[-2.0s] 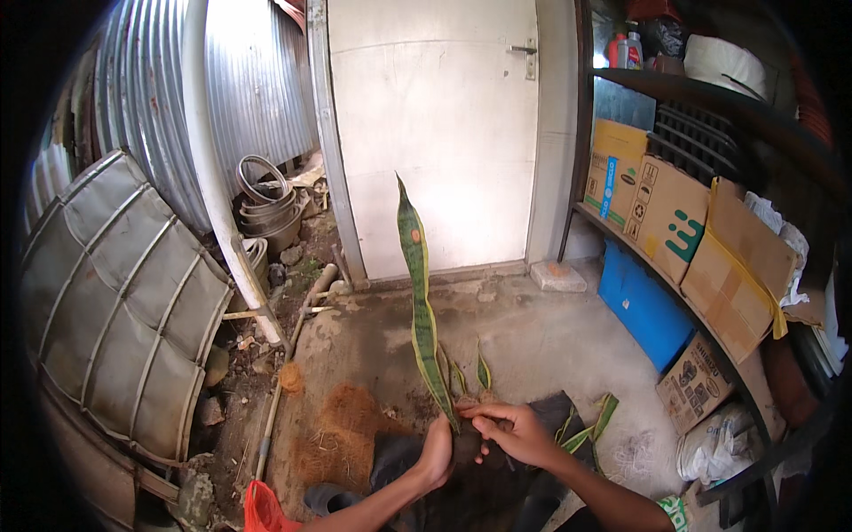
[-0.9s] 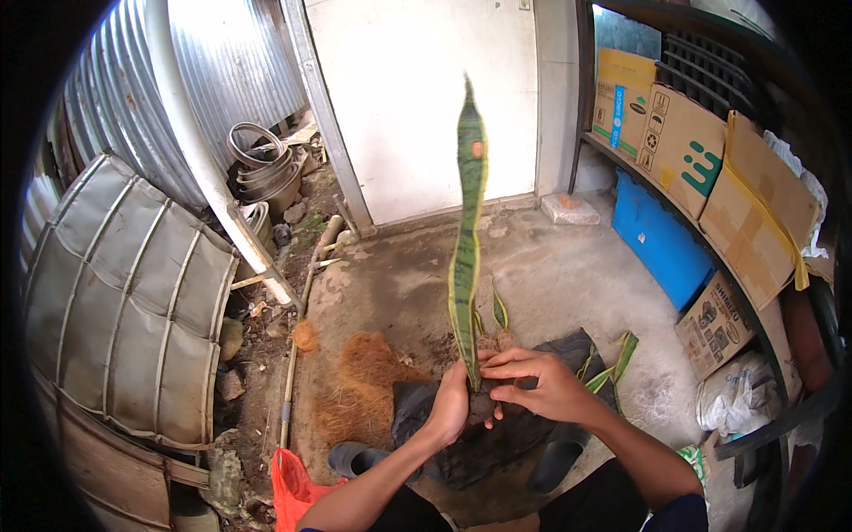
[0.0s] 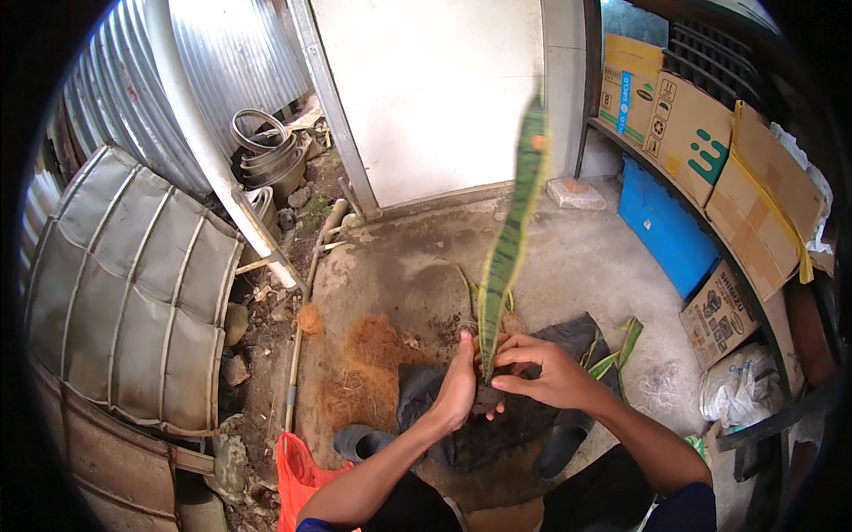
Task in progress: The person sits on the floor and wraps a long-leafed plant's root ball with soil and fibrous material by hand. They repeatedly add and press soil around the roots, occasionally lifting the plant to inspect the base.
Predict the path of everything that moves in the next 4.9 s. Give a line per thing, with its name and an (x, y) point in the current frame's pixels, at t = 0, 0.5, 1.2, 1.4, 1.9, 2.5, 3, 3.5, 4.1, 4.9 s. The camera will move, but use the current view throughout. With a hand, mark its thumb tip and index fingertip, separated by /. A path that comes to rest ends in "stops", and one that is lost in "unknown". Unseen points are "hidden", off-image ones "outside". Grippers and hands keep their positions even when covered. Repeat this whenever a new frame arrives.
long snake plant leaf with soil root ball: (507, 253) (476, 240) (400, 253) (399, 259) (402, 247) (425, 245) (519, 253) (445, 249) (404, 254) (414, 256)
left hand: (463, 331)/(506, 340) (470, 330)/(508, 343) (451, 325)/(490, 331) (451, 325)/(489, 334) (456, 325)/(485, 341) (458, 331)/(487, 347) (473, 332)/(501, 363) (459, 328)/(494, 354) (444, 325)/(474, 345) (451, 329)/(478, 344)
right hand: (498, 384)/(491, 366) (506, 360)/(496, 341) (496, 361)/(485, 343) (494, 367)/(486, 349) (500, 351)/(492, 332) (498, 368)/(491, 349) (499, 380)/(488, 346) (507, 356)/(500, 335) (479, 397)/(483, 350) (482, 393)/(476, 340)

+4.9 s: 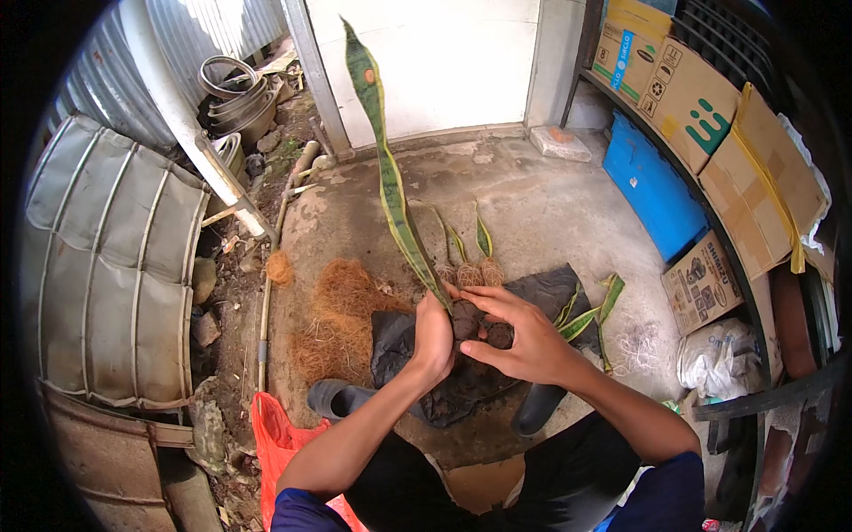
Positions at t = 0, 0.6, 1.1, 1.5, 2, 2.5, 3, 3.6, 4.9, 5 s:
long snake plant leaf with soil root ball: (393, 193) (397, 186) (418, 183) (467, 184) (459, 188) (437, 185) (430, 166) (425, 184) (449, 207) (449, 209)
left hand: (432, 275)/(461, 293) (430, 279)/(452, 291) (440, 282)/(463, 289) (447, 292)/(471, 301) (451, 295)/(475, 306) (441, 286)/(468, 294) (438, 277)/(467, 279) (445, 276)/(477, 279) (434, 288)/(458, 300) (431, 287)/(454, 299)
right hand: (469, 349)/(462, 289) (467, 360)/(469, 293) (471, 349)/(469, 285) (473, 353)/(471, 311) (471, 355)/(471, 312) (471, 344)/(467, 294) (469, 335)/(473, 273) (469, 324)/(467, 285) (523, 361)/(520, 359) (513, 369)/(506, 365)

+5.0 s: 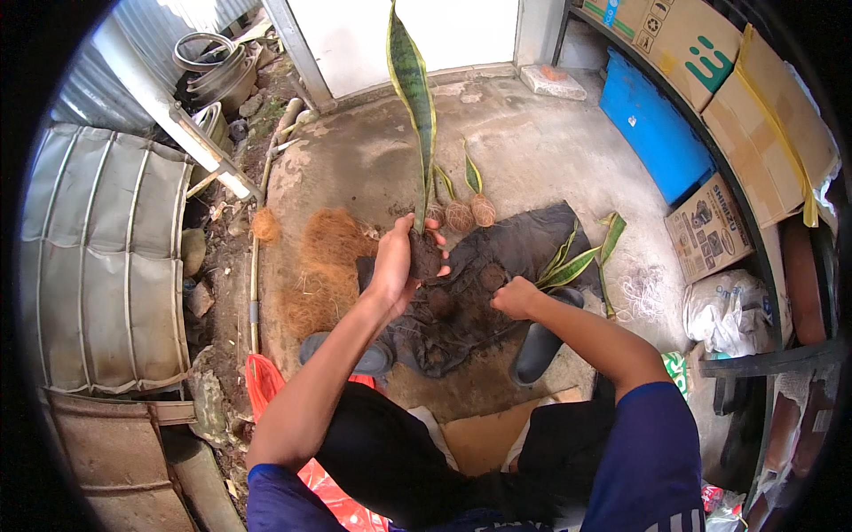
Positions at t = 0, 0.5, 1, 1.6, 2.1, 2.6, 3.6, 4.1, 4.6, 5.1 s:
long snake plant leaf with soil root ball: (425, 130) (430, 131) (458, 123) (473, 116) (506, 107) (464, 117) (369, 147) (371, 151) (379, 125) (378, 121)
small clump of dark soil: hidden hidden hidden hidden hidden hidden (483, 291) (465, 250) (429, 214) (428, 220)
left hand: (409, 215)/(436, 228) (423, 213)/(449, 221) (461, 195)/(484, 199) (473, 191)/(496, 193) (497, 192)/(519, 194) (455, 190)/(478, 193) (379, 221)/(407, 223) (375, 244)/(415, 251) (391, 244)/(431, 251) (380, 233)/(421, 247)
right hand: (511, 310)/(504, 306) (477, 320)/(478, 298) (475, 318)/(476, 304) (474, 315)/(472, 298) (477, 315)/(476, 301) (487, 302)/(477, 293) (476, 283)/(478, 287) (474, 235)/(454, 238) (440, 230)/(435, 222) (452, 210)/(443, 211)

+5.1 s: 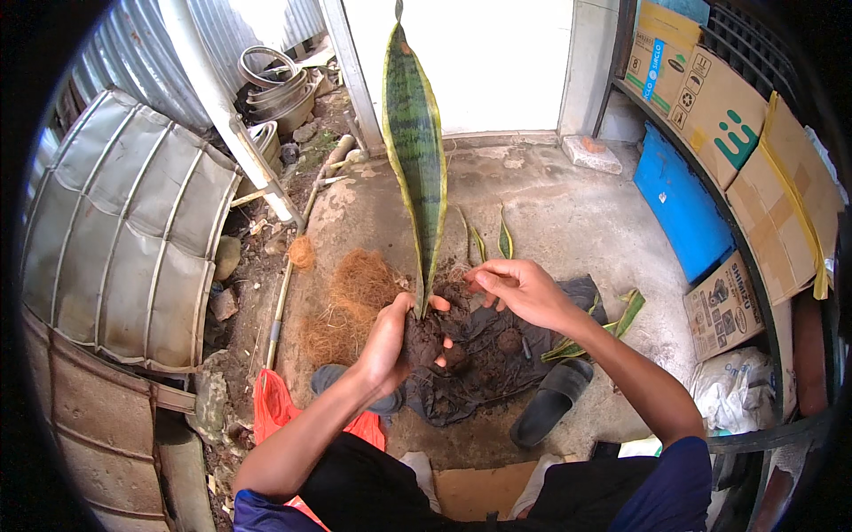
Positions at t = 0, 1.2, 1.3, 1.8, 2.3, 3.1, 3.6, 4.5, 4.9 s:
long snake plant leaf with soil root ball: (422, 190) (412, 190) (402, 194) (394, 192) (442, 187) (467, 190) (458, 188) (398, 195) (402, 193)
small clump of dark soil: (454, 286) (452, 283) (453, 282) (454, 279) (475, 301) (478, 308) (471, 300) (452, 284) (453, 283)
left hand: (410, 292)/(444, 310) (409, 286)/(447, 290) (405, 283)/(442, 286) (403, 280)/(439, 286) (437, 297)/(461, 319) (442, 302)/(465, 318) (435, 299)/(457, 316) (408, 284)/(436, 293) (409, 283)/(438, 293)
right hand: (476, 281)/(468, 279) (470, 308)/(474, 301) (472, 306)/(476, 300) (485, 289)/(486, 277) (482, 283)/(475, 282) (491, 270)/(489, 272) (492, 288)/(494, 279) (487, 295)/(487, 281) (484, 290)/(483, 277)

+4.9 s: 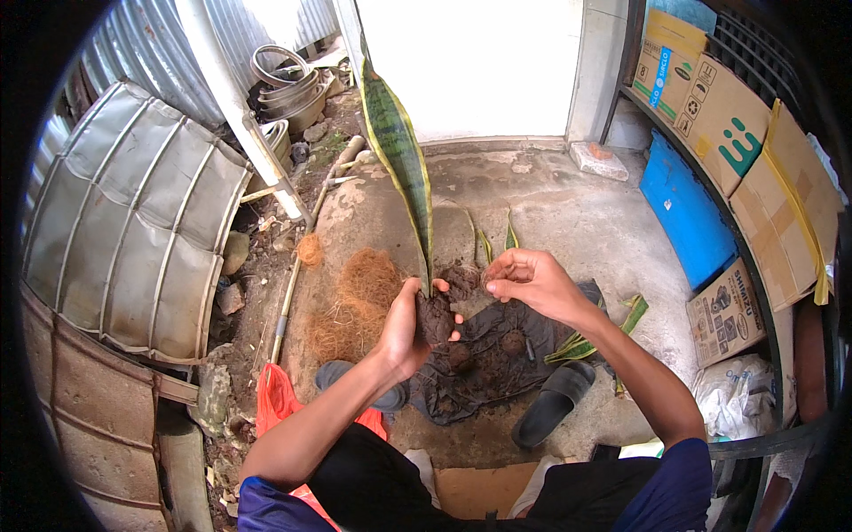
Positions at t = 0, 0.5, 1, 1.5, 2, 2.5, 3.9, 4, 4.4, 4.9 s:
long snake plant leaf with soil root ball: (414, 192) (418, 194) (419, 193) (418, 193) (434, 188) (442, 187) (346, 245) (348, 258) (335, 240) (331, 212)
small clump of dark soil: (461, 281) (461, 278) (461, 279) (462, 279) (472, 284) (478, 286) (477, 258) (467, 259) (405, 178) hidden
left hand: (418, 279)/(446, 289) (420, 278)/(449, 290) (423, 279)/(450, 290) (421, 277)/(448, 289) (432, 280)/(457, 290) (440, 281)/(462, 293) (400, 296)/(423, 293) (398, 308)/(425, 307) (380, 302)/(404, 299) (376, 302)/(407, 283)
right hand: (490, 288)/(490, 275) (492, 275)/(486, 273) (497, 269)/(486, 271) (510, 279)/(495, 271) (488, 273)/(480, 268) (488, 269)/(482, 252) (490, 255)/(471, 252) (480, 257)/(462, 251) (420, 172)/(404, 166) (424, 304)/(420, 270)

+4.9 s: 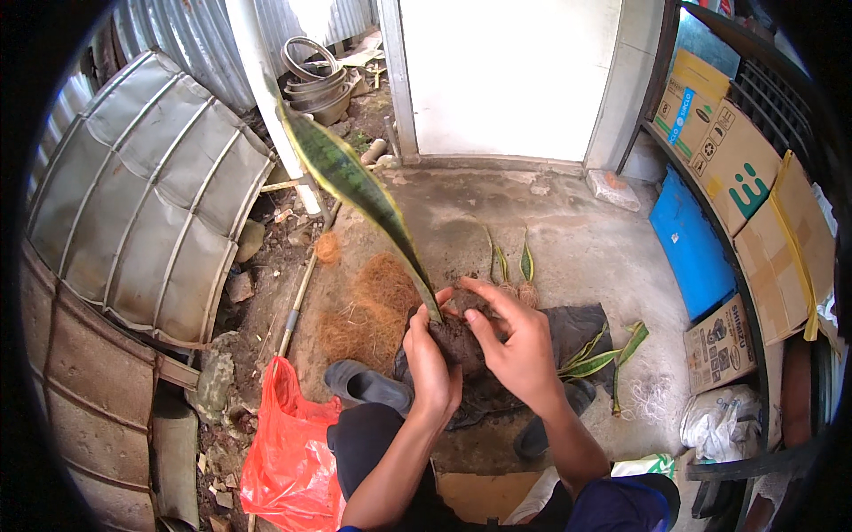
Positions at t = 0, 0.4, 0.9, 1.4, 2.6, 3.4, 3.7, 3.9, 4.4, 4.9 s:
long snake plant leaf with soil root ball: (386, 218) (387, 218) (385, 208) (407, 206) (432, 221) (417, 232) (394, 235) (404, 232) (410, 233) (398, 234)
left hand: (419, 309)/(448, 293) (419, 314)/(443, 301) (405, 316)/(434, 308) (416, 318)/(444, 315) (460, 323)/(479, 314) (451, 324)/(471, 314) (435, 322)/(458, 309) (440, 322)/(460, 310) (444, 324)/(464, 311) (437, 322)/(460, 311)
right hand: (472, 314)/(469, 283) (453, 345)/(448, 310) (439, 351)/(433, 327) (447, 352)/(441, 330) (486, 329)/(495, 321) (514, 298)/(509, 280) (501, 340)/(490, 323) (500, 341)/(493, 327) (497, 331)/(496, 321) (501, 305)/(495, 288)

